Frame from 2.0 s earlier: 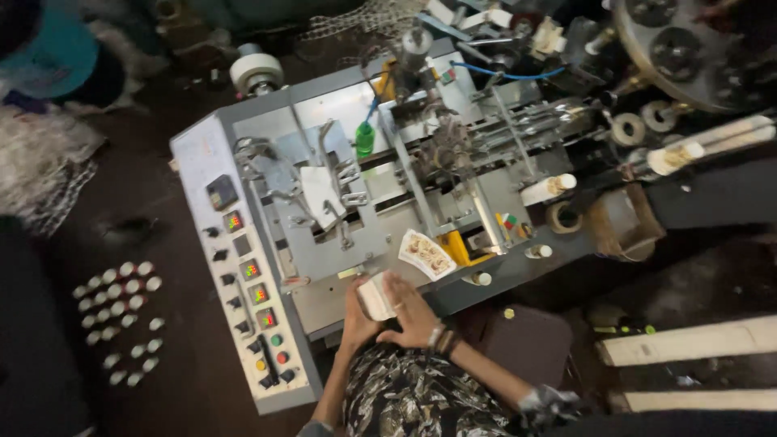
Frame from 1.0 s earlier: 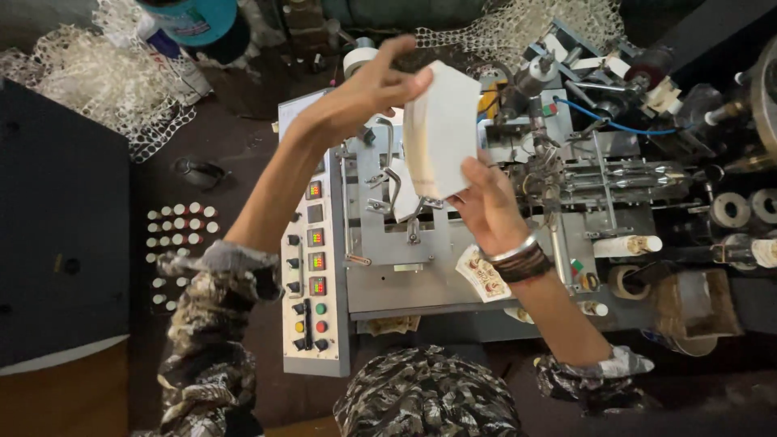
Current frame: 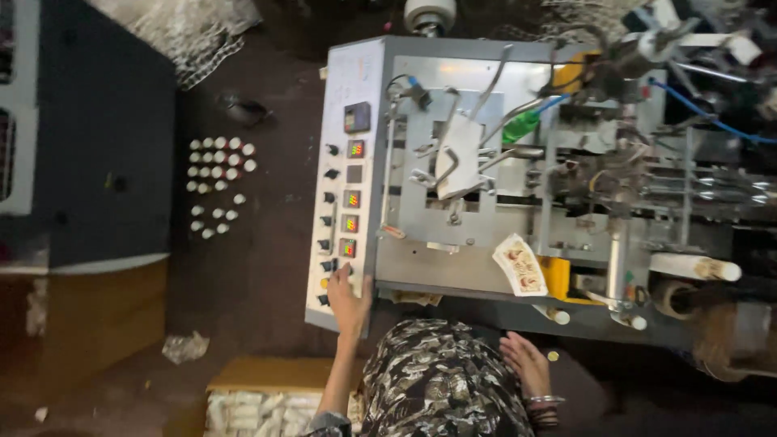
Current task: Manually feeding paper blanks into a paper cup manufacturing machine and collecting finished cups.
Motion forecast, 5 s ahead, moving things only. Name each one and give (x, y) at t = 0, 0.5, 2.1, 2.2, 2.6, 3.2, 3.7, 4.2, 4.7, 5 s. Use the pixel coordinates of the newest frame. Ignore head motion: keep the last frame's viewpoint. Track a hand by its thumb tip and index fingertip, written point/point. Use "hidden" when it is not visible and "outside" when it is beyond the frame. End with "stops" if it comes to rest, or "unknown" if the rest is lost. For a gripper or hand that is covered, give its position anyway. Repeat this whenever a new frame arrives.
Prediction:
short stack of nested paper cups: hidden hidden hidden hidden hidden hidden hidden hidden (751, 356) (715, 397)
left hand: (360, 275)/(349, 264) (332, 221)/(325, 211) (409, 326)/(404, 318) (434, 313)/(428, 303) (619, 351)/(600, 305) (671, 410)/(636, 336) (651, 405)/(622, 343) (638, 412)/(611, 352) (623, 432)/(602, 371) outside/(604, 382)
right hand: (516, 339)/(510, 331) (522, 354)/(522, 342) unknown

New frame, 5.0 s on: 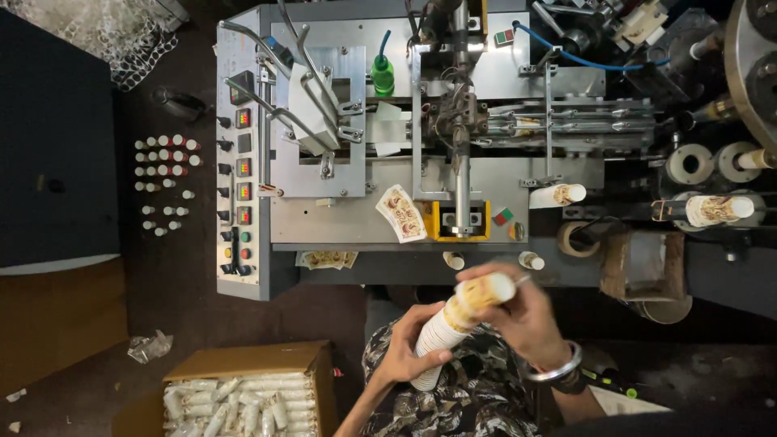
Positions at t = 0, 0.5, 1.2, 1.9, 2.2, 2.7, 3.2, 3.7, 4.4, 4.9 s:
long stack of nested paper cups: (441, 337) (445, 339) (456, 337) (454, 341) (450, 347) (449, 350) (456, 345) (461, 344) (456, 350) (458, 351)
short stack of nested paper cups: (486, 293) (495, 304) (553, 283) (580, 285) (509, 317) (503, 328) (525, 315) (559, 301) (512, 323) (514, 325)
left hand: (447, 354)/(442, 306) (453, 357)/(447, 311) (461, 358)/(453, 313) (460, 361)/(453, 317) (461, 364)/(456, 319) (463, 367)/(457, 323) (465, 365)/(462, 321) (466, 364)/(465, 323) (466, 363)/(469, 326) (466, 361)/(471, 329)
right hand: (483, 311)/(480, 273) (496, 320)/(498, 281) (537, 309)/(540, 268) (565, 309)/(573, 263) (498, 340)/(497, 298) (500, 348)/(498, 303) (527, 338)/(525, 290) (548, 322)/(550, 279) (503, 346)/(510, 298) (507, 341)/(509, 297)

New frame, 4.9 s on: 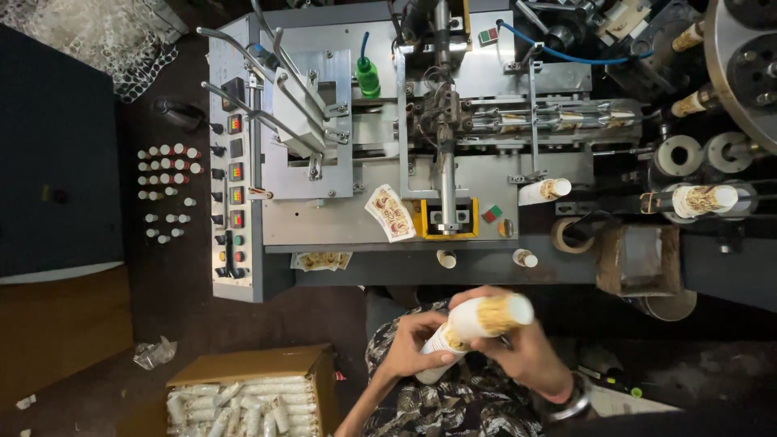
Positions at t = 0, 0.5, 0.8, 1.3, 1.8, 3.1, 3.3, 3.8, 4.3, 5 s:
stack of printed fan-shaped cup blanks: (390, 212) (390, 212) (390, 212) (390, 212) (390, 212) (390, 212) (390, 212) (390, 212) (387, 212) (319, 247)
long stack of nested paper cups: (442, 346) (442, 348) (452, 338) (460, 328) (457, 316) hidden hidden hidden hidden hidden
short stack of nested paper cups: (490, 316) (492, 314) (581, 275) hidden hidden hidden hidden hidden hidden hidden
left hand: (449, 355)/(456, 324) (450, 355)/(458, 330) (452, 351)/(459, 332) (448, 350)/(455, 330) (404, 279)/(438, 284) (391, 283)/(400, 280) (375, 277)/(385, 273) (340, 264)/(352, 263) (312, 249)/(323, 250) (309, 249)/(322, 209)
right hand: (483, 332)/(486, 289) (481, 334)/(481, 292) (550, 296)/(546, 258) (462, 338)/(461, 295) (454, 338)/(464, 296) (524, 191)/(535, 181) (546, 204)/(559, 194) (379, 238)/(395, 221) (378, 227)/(396, 213) (311, 285)/(330, 254)

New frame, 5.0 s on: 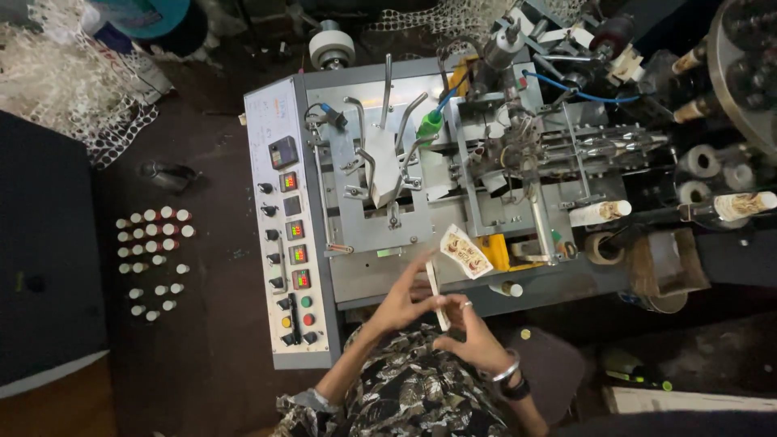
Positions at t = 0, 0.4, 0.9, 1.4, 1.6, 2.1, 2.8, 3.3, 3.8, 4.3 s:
stack of printed fan-shaped cup blanks: (437, 295) (426, 298) (390, 283) (391, 267) stops
left hand: (441, 299)/(435, 257) (431, 294)/(426, 282) (386, 284)/(381, 267) (380, 284)/(366, 260) (392, 282)/(382, 258) (427, 295)/(426, 272) (380, 294)/(370, 263) (385, 287)/(368, 258) (426, 299)/(427, 272) (406, 302)/(401, 288)
right hand: (438, 335)/(442, 300) (432, 319)/(433, 291) (401, 300)/(405, 279) (457, 263)/(471, 248) (461, 265)/(475, 246) (431, 310)/(432, 283) (407, 283)/(404, 256) (458, 265)/(475, 247) (430, 313)/(428, 286) (412, 325)/(413, 309)

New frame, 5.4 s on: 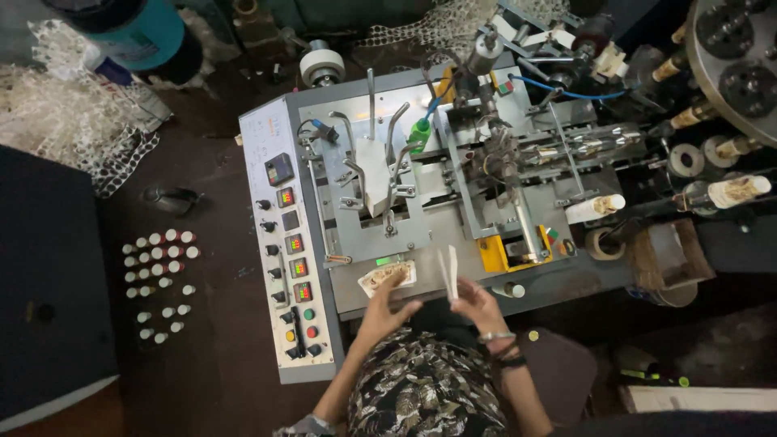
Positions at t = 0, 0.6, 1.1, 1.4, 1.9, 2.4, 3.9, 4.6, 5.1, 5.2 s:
stack of printed fan-shaped cup blanks: (387, 278) (387, 278) (387, 278) (387, 278) (387, 278) (387, 278) (432, 277) (441, 277) (452, 294) (461, 286)
left hand: (416, 300)/(398, 267) (428, 306)/(414, 263) (401, 306)/(392, 288) (395, 304)/(393, 289) (398, 301)/(394, 282) (405, 307)/(398, 301) (412, 294)/(420, 269) (444, 283)/(438, 259) (449, 297)/(450, 268) (463, 284)/(457, 250)
right hand: (453, 302)/(456, 278) (434, 332)/(435, 298) (445, 297)/(430, 281) (445, 286)/(429, 270) (428, 305)/(420, 290) (423, 325)/(424, 303) (443, 291)/(438, 258) (452, 292)/(465, 254) (455, 323)/(466, 307) (458, 319)/(465, 306)

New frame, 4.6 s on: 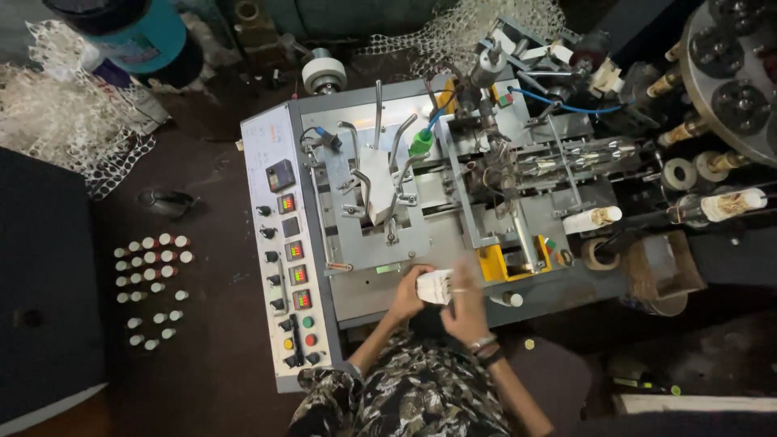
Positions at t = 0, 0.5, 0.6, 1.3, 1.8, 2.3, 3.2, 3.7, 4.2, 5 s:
stack of printed fan-shaped cup blanks: (436, 286) (446, 304) (455, 296) (445, 299) (439, 298) (432, 282) (436, 313) (421, 146) (375, 172) (375, 172)
left hand: (438, 292)/(432, 268) (444, 306)/(445, 277) (458, 294)/(452, 260) (452, 285)/(446, 265) (424, 315)/(424, 274) (410, 294)/(417, 268) (424, 303)/(433, 285) (369, 266)/(357, 250) (367, 272)/(361, 259) (362, 206)/(346, 211)
right hand: (446, 302)/(459, 264) (449, 333)/(460, 316) (452, 328)/(459, 315) (437, 320)/(444, 307) (451, 313)/(461, 293) (449, 300)/(452, 270) (464, 302)/(446, 302) (447, 180)/(446, 151) (458, 255)/(449, 249) (552, 349)/(540, 344)

